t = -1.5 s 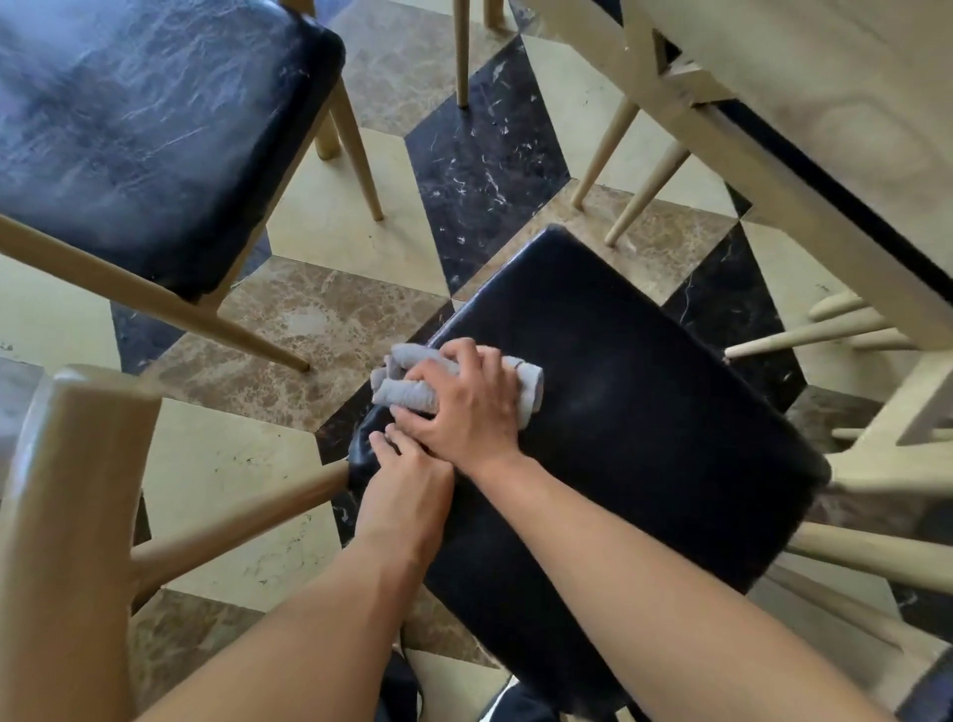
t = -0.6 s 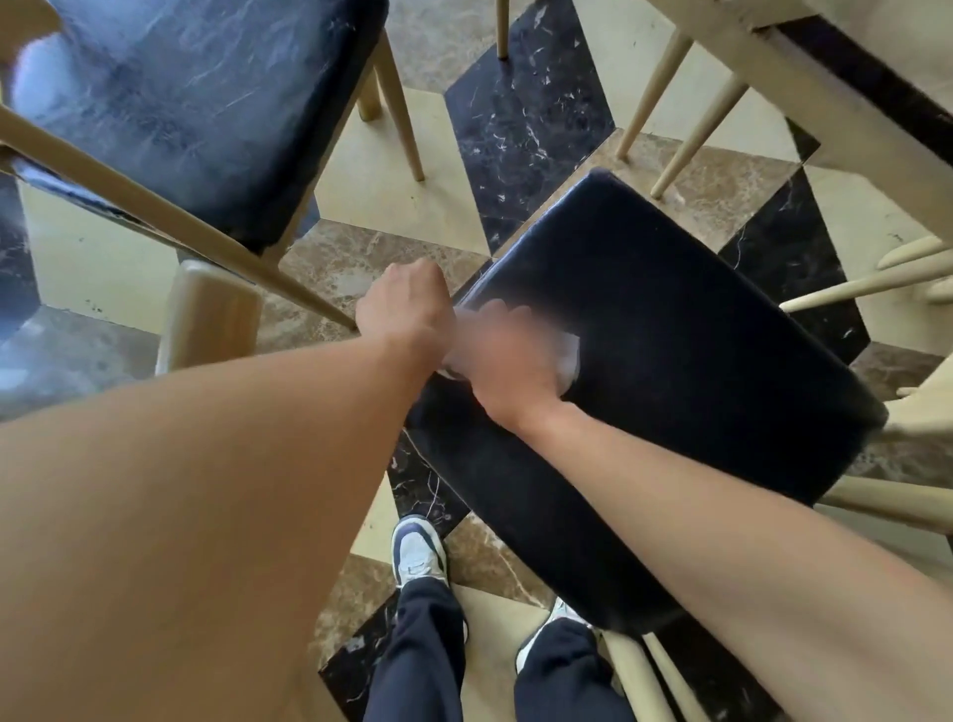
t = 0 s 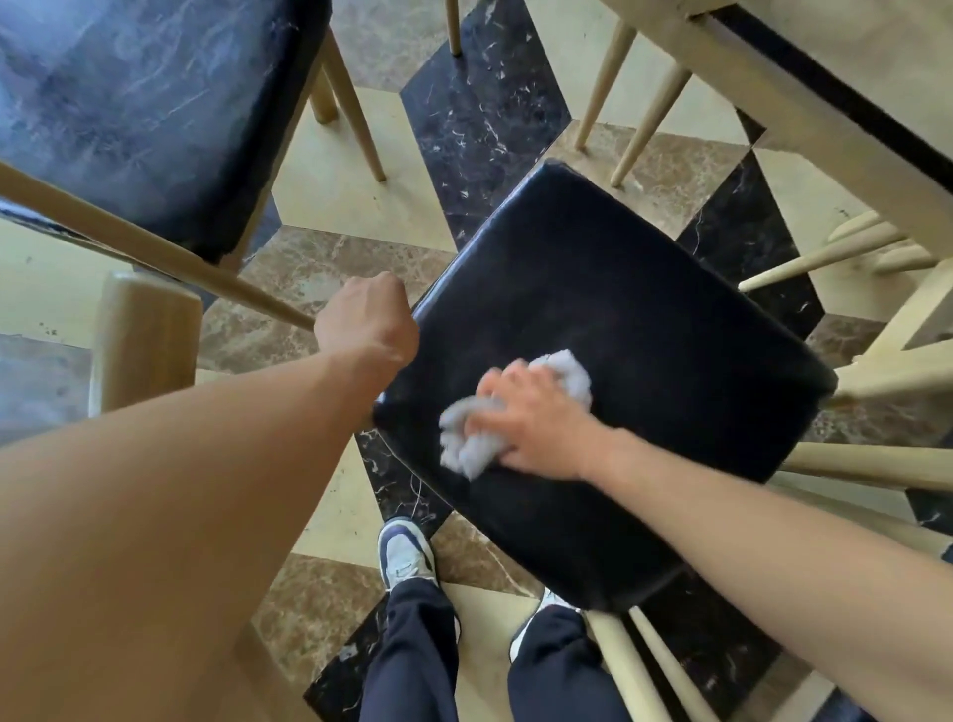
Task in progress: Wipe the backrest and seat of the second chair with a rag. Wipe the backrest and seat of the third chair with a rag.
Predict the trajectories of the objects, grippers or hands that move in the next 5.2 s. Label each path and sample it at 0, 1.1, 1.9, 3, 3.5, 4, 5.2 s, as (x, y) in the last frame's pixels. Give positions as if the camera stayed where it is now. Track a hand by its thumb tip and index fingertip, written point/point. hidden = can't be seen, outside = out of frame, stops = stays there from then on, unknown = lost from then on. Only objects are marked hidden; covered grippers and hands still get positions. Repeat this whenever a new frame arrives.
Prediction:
grey rag: (506, 409) (576, 428) (615, 551) (737, 459) (787, 646) outside outside
left hand: (386, 325)/(395, 322) (429, 424)/(439, 346) (413, 419)/(444, 346) (518, 471)/(494, 439) (593, 578)/(572, 597) outside outside
right hand: (498, 451)/(479, 427) (569, 448)/(538, 421) (621, 593)/(591, 593) (738, 490)/(758, 458) (795, 645)/(805, 599) outside outside/(225, 281)

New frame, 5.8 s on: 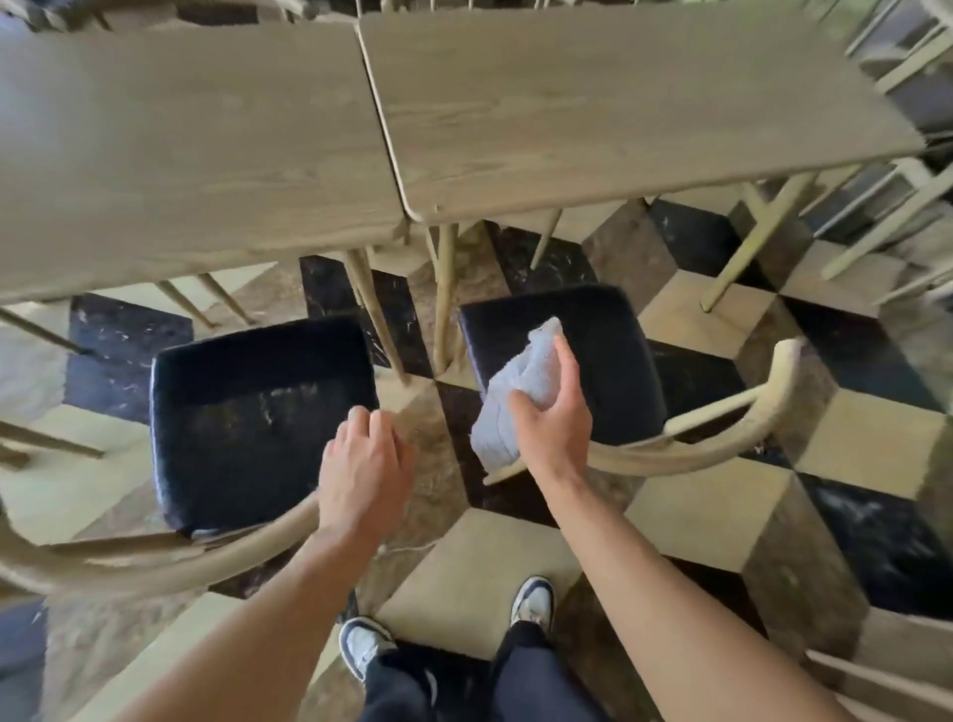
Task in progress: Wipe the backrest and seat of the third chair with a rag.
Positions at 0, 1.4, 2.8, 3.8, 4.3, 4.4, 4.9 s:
grey rag: (515, 395) (608, 452) (705, 307) (604, 292) (632, 368) (608, 324) (575, 343)
left hand: (395, 430)/(388, 444) (513, 411)/(510, 398) (639, 368)/(633, 383) (616, 354)/(605, 358) (615, 369)/(599, 381) (610, 372)/(598, 382) (573, 371)/(558, 371)
right hand: (511, 388)/(557, 337) (591, 475)/(587, 423) (704, 304)/(678, 296) (620, 305)/(601, 297) (654, 369)/(637, 370) (627, 328)/(611, 326) (579, 359)/(561, 351)

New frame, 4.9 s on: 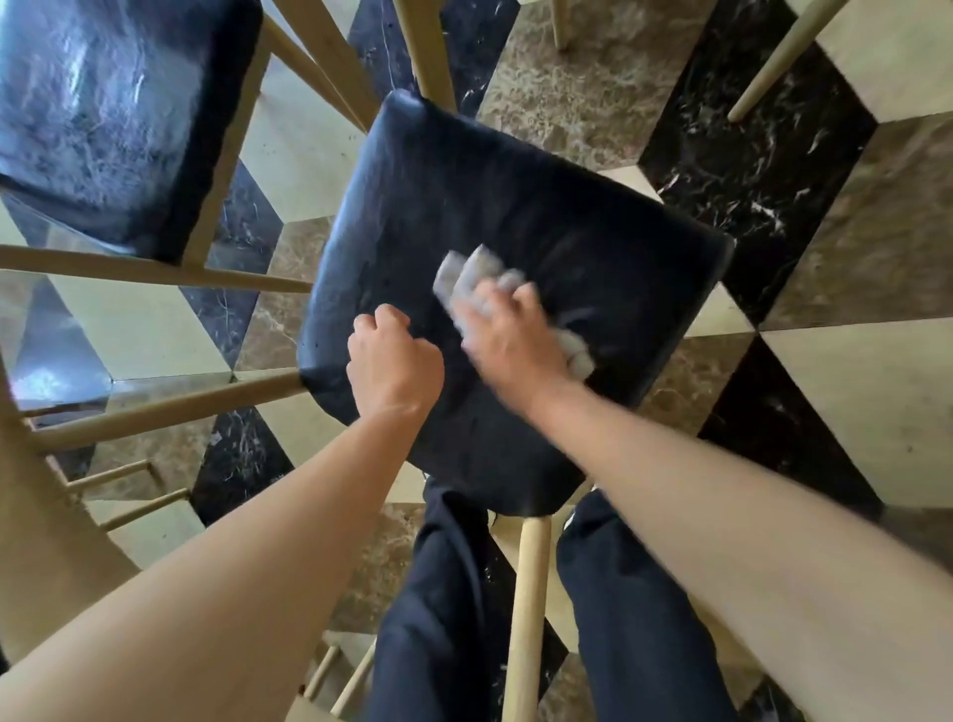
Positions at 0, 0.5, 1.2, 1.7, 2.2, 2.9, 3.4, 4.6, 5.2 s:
grey rag: (499, 298) (490, 324) (520, 479) (582, 220) (477, 231) (371, 228) (394, 165) (365, 312) (379, 327)
left hand: (408, 342)/(405, 321) (396, 341)/(390, 320) (408, 353)/(408, 336) (400, 347)/(404, 326) (384, 246)/(387, 222) (371, 304)/(388, 260) (375, 314)/(387, 267) (235, 258)/(237, 273) (273, 295)/(267, 310)
right hand: (471, 329)/(463, 293) (511, 338)/(468, 334) (504, 487)/(501, 497) (568, 174)/(589, 159) (487, 247)/(467, 200) (356, 232)/(334, 222) (321, 142)/(338, 141) (324, 321)/(319, 303) (347, 327)/(329, 311)

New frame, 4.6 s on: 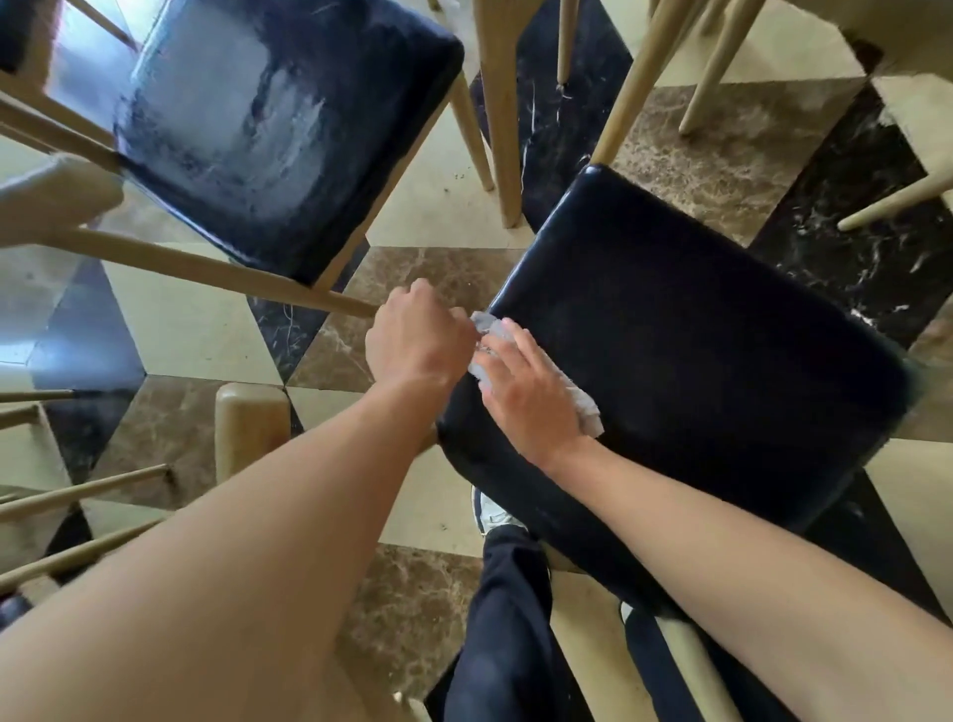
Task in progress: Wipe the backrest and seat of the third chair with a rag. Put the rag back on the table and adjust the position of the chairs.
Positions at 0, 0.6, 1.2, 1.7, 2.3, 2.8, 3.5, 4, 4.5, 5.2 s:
grey rag: (536, 375) (554, 395) (662, 558) (746, 550) (769, 520) (880, 405) (817, 486) outside hidden outside
left hand: (444, 307)/(435, 321) (464, 348)/(457, 363) (514, 427)/(517, 392) (524, 439)/(524, 394) (546, 431)/(525, 417) (652, 465)/(633, 442) (684, 484)/(666, 479) (788, 427)/(781, 460) outside unknown
right hand: (492, 378)/(483, 356) (519, 389)/(499, 367) (645, 601)/(608, 588) (755, 544)/(729, 519) (808, 485)/(802, 472) (895, 450)/(927, 397) (796, 503)/(822, 489) outside/(900, 364) unknown

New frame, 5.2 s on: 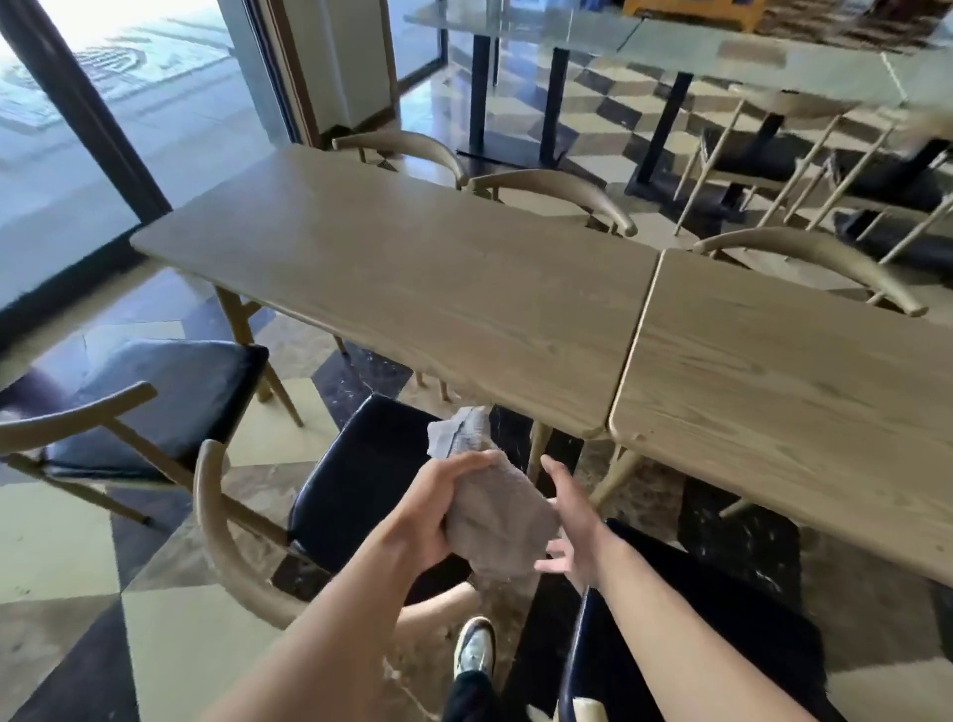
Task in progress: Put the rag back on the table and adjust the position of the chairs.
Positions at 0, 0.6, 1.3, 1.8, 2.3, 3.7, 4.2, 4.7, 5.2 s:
grey rag: (491, 499) (558, 383) (553, 373) (564, 366) stops
wooden chair with black seat: (156, 405) (156, 405) (156, 405) (156, 405) (156, 405) (171, 410) (172, 414) (172, 412) (196, 426)
left hand: (503, 461)/(505, 468) (526, 342)/(532, 330) (483, 364)/(478, 361) (369, 332)/(361, 341) (31, 336)/(38, 352) outside outside outside outside
right hand: (541, 455)/(507, 508) (604, 345)/(613, 343) (577, 374)/(596, 378) (438, 338)/(446, 342) (173, 321)/(194, 331) (85, 387)/(111, 379) (114, 417)/(157, 406) (103, 411)/(134, 424) (110, 436)/(123, 449)

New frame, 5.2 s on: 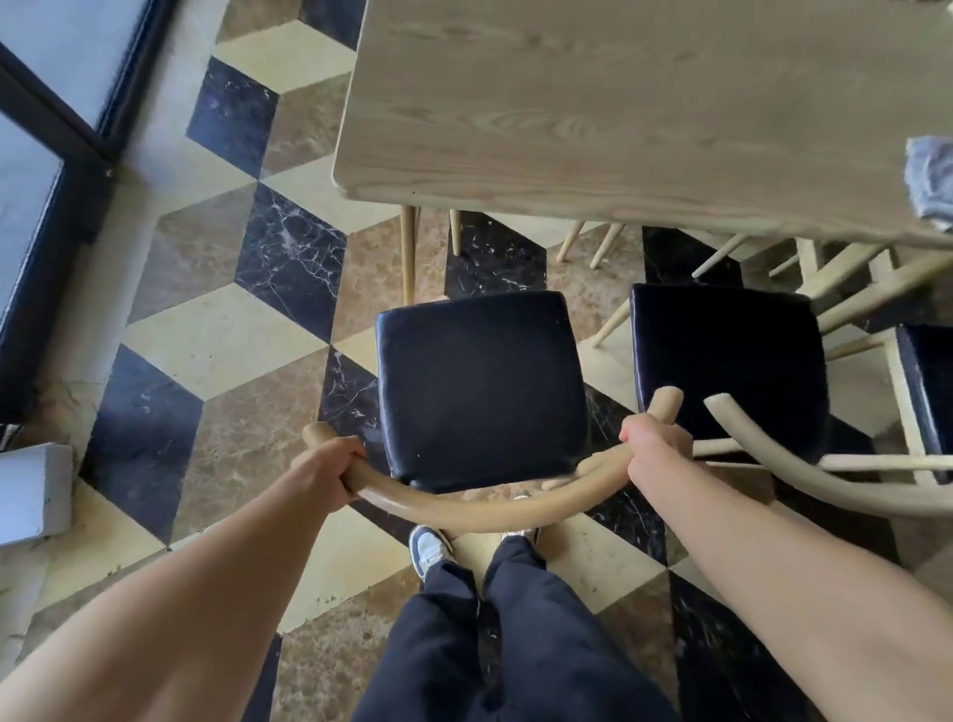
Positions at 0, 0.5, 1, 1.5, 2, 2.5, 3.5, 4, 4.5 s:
wooden chair with black seat: (482, 390) (517, 342) (509, 313) (503, 300) (503, 291) (507, 274) stops
left hand: (368, 458)/(355, 451) (416, 375)/(405, 373) (415, 296)/(398, 299) (412, 258)/(396, 263) (401, 228)/(389, 263) (465, 257)/(455, 272) (818, 367)/(794, 374) (805, 368)/(787, 372) (789, 451)/(749, 432)
right hand: (623, 435)/(647, 442) (660, 392)/(679, 398) (626, 324)/(645, 332) (618, 286)/(639, 293) (624, 274)/(633, 292) (682, 297)/(670, 305) outside outside outside

